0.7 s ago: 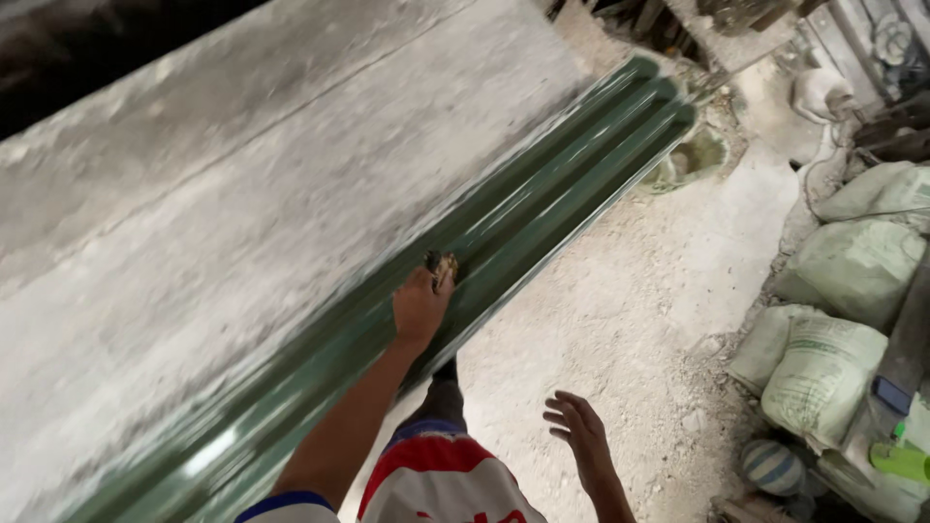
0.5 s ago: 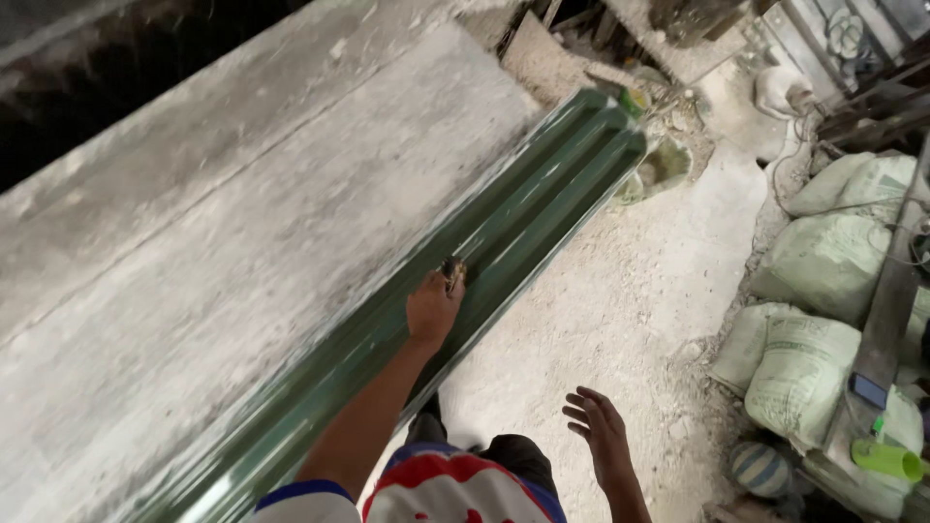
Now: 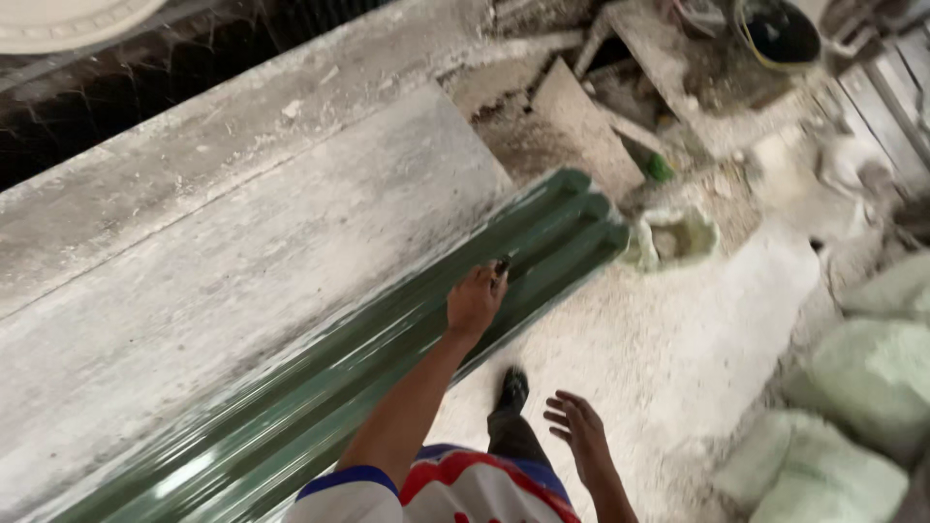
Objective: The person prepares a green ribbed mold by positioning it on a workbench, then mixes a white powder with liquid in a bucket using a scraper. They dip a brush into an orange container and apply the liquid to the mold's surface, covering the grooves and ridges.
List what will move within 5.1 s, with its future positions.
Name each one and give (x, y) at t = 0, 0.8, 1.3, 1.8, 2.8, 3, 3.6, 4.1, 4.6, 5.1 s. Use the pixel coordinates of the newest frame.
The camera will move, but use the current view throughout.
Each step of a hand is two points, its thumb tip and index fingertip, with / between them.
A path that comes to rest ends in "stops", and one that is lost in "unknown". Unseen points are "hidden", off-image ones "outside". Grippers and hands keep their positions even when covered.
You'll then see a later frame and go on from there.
paintbrush with black-tipped handle: (497, 272) (589, 212) (584, 248) (444, 337) outside outside outside outside outside outside
left hand: (502, 276)/(492, 264) (593, 216)/(594, 192) (586, 252)/(590, 230) (452, 342)/(447, 327) outside outside outside outside outside outside
right hand: (569, 402)/(558, 393) (669, 339)/(654, 334) (633, 307)/(618, 305) (552, 310)/(539, 311) outside outside outside outside outside outside

